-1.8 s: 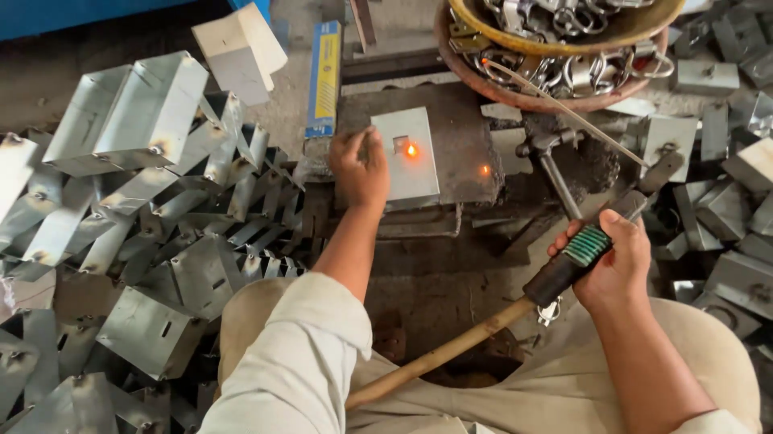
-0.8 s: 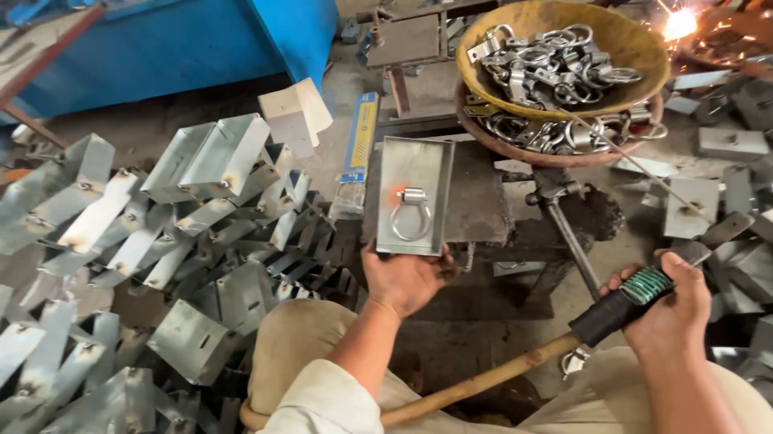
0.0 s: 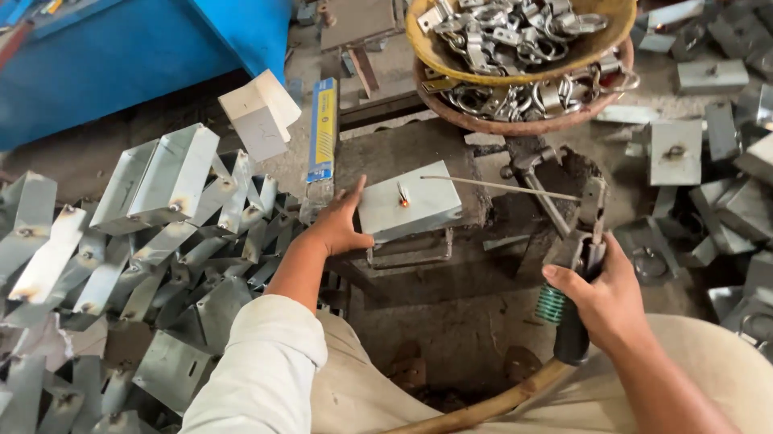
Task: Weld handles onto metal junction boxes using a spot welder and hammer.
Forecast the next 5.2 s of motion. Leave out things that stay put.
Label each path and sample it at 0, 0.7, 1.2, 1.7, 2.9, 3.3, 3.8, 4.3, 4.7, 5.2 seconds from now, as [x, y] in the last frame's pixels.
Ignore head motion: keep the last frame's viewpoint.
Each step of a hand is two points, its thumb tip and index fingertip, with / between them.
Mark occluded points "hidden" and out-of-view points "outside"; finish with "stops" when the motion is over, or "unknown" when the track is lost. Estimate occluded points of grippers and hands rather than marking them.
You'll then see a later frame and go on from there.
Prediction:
welding electrode holder with green spring: [581, 268] [562, 254] [557, 259] [559, 256] [377, 339] [373, 323] [358, 322] [362, 317] [360, 317] [368, 310]
left hand: [372, 245]/[364, 175] [347, 222]/[319, 173] [367, 257]/[358, 226] [446, 327]/[445, 312] [494, 354]/[498, 331] [487, 353]/[494, 329] [449, 378]/[461, 356] [438, 391]/[453, 370] [466, 346]/[483, 326] [475, 348]/[491, 330]
right hand: [550, 269]/[568, 243] [533, 268]/[555, 243] [526, 273]/[549, 248] [531, 269]/[551, 247] [396, 361]/[384, 322] [386, 345]/[379, 311] [371, 344]/[361, 308] [374, 339]/[368, 301] [373, 340]/[367, 301] [383, 335]/[374, 297]

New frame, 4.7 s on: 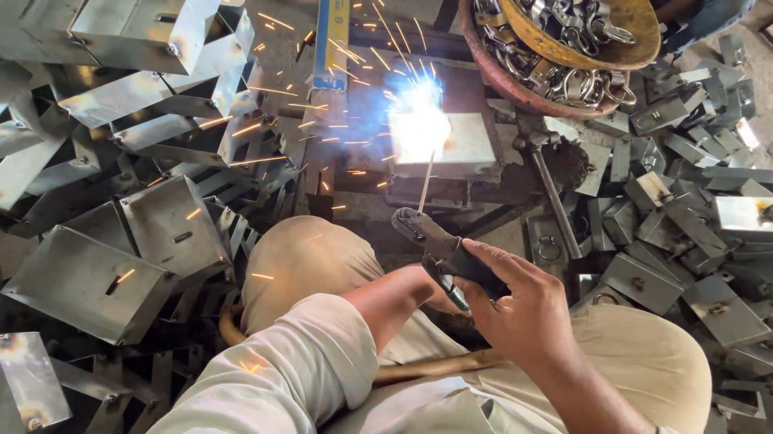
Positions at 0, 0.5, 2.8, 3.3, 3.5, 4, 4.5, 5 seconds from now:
welding electrode holder with green spring: [452, 253] [464, 248] hidden hidden hidden hidden [649, 334] [649, 334]
slotted metal junction box: hidden hidden hidden outside outside [341, 208] [471, 158] [489, 192]
left hand: [476, 308]/[493, 293] [467, 311]/[479, 298] [143, 237]/[101, 212] outside outside [357, 203]/[354, 213] [447, 150]/[452, 142] [659, 88]/[643, 63]

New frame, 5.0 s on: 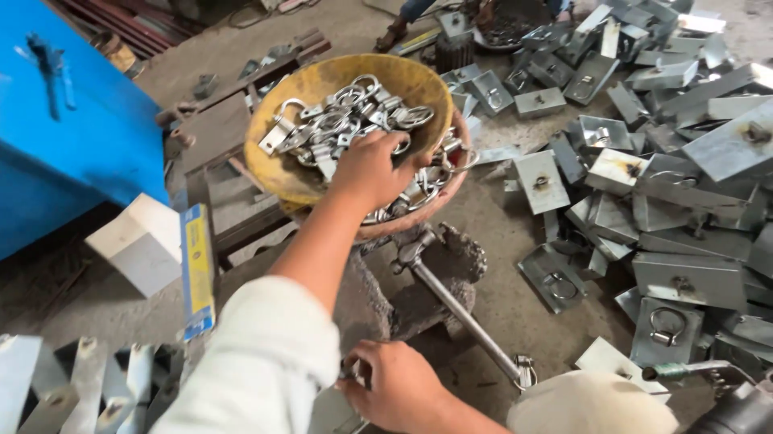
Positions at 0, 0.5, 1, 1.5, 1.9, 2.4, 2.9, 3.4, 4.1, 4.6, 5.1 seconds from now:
slotted metal junction box: [332, 414] [344, 395] [345, 398] [373, 402] [363, 405] [354, 394] [312, 410] [312, 410] [316, 381] [319, 380] [325, 365]
steel ring handle with bracket: hidden hidden hidden hidden hidden [362, 142] [321, 290] [284, 358] [300, 356] [305, 352] [308, 345]
metal-handled hammer: [459, 307] [459, 307] [459, 307] [459, 307] [459, 307] [459, 307] [459, 307] [459, 307] [397, 293] [382, 339] outside
left hand: [423, 159]/[399, 139] [412, 159]/[389, 146] [399, 179]/[375, 167] [427, 206]/[395, 181] [418, 174]/[385, 163] [378, 156]/[349, 131] [285, 270]/[300, 266] [271, 330]/[279, 333] [281, 330]/[279, 331] [287, 328]/[290, 331] [292, 329]/[286, 319]
right hand: [344, 392]/[352, 370] [370, 379]/[375, 363] [378, 366]/[384, 351] [383, 361]/[390, 345] [381, 359]/[385, 342] [380, 358]/[385, 342] [371, 341]/[385, 295] [369, 357]/[369, 326] [421, 329]/[425, 293] [512, 370]/[522, 372] outside/[374, 413]

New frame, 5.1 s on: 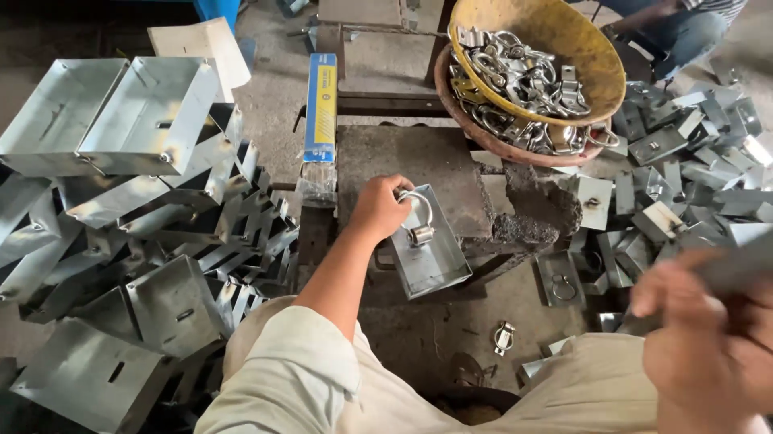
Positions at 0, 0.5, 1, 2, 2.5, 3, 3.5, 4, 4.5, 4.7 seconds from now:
welding electrode holder with green spring: [733, 404] [733, 404] [733, 404] hidden hidden hidden [554, 257] [546, 264] stops
slotted metal junction box: [426, 242] [433, 239] [430, 243] [413, 189] [407, 176] stops
steel ring handle with bracket: [417, 219] [422, 217] [420, 221] [410, 177] [403, 167] stops
metal-handled hammer: [719, 275] [496, 256] [485, 260] [550, 185] stops
left hand: [414, 197]/[410, 187] [414, 197]/[404, 192] [411, 199]/[401, 194] [407, 178]/[403, 163] [400, 162]/[399, 160] [394, 161]/[395, 157] stops
right hand: [621, 286]/[622, 278] [506, 302]/[517, 274] [488, 305]/[496, 283] [568, 263]/[581, 245] unknown

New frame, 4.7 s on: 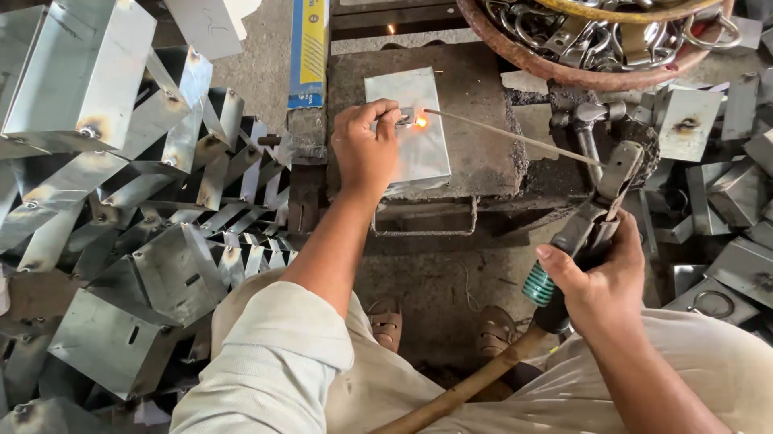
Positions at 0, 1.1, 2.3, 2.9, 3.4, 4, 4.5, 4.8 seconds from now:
welding electrode holder with green spring: [586, 235] [580, 234] [573, 231] [671, 236] [729, 237] [699, 261] [662, 250] [649, 248]
slotted metal junction box: [408, 128] [408, 128] [408, 128] [408, 128] [411, 139] [430, 139] [430, 154] [429, 148]
steel ring handle with bracket: [406, 117] [406, 120] hidden [422, 128] [414, 128] [435, 171] [426, 147] hidden
left hand: [393, 112]/[392, 105] [394, 114]/[390, 109] [393, 111]/[391, 111] [390, 138]/[361, 122] [446, 184]/[380, 158] [382, 184]/[416, 175] [377, 216]/[371, 118] [370, 215]/[346, 145]
right hand: [539, 248]/[583, 213] [538, 246]/[575, 224] [531, 246]/[567, 224] [689, 209]/[670, 196] [772, 196]/[732, 196] [675, 211]/[693, 197] [592, 240]/[615, 209] [578, 242]/[603, 214]

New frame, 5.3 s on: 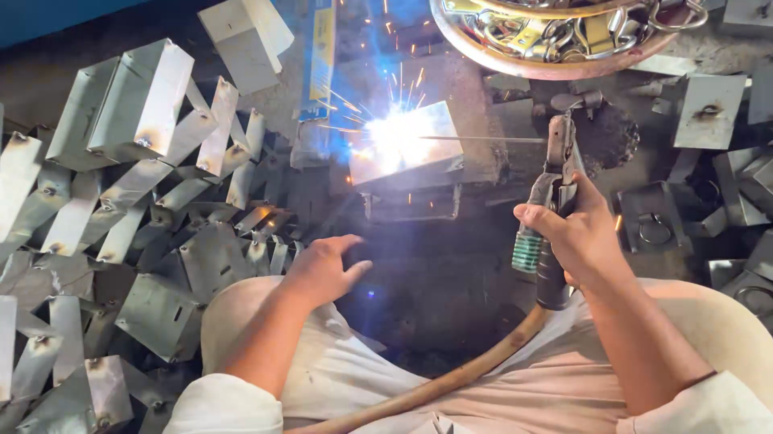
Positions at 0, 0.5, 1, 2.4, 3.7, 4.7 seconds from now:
welding electrode holder with green spring: [552, 211] [552, 211] [578, 187] [379, 280] [388, 267] [732, 268]
left hand: [369, 266]/[364, 242] [372, 270]/[368, 249] [378, 271]/[375, 250] [397, 285]/[398, 266] [398, 286]/[399, 264] [346, 200]/[308, 153]
right hand: [523, 211]/[541, 189] [518, 215]/[538, 191] [568, 179]/[582, 164] [389, 302]/[385, 259] [394, 295]/[396, 249] [740, 252]/[750, 257]

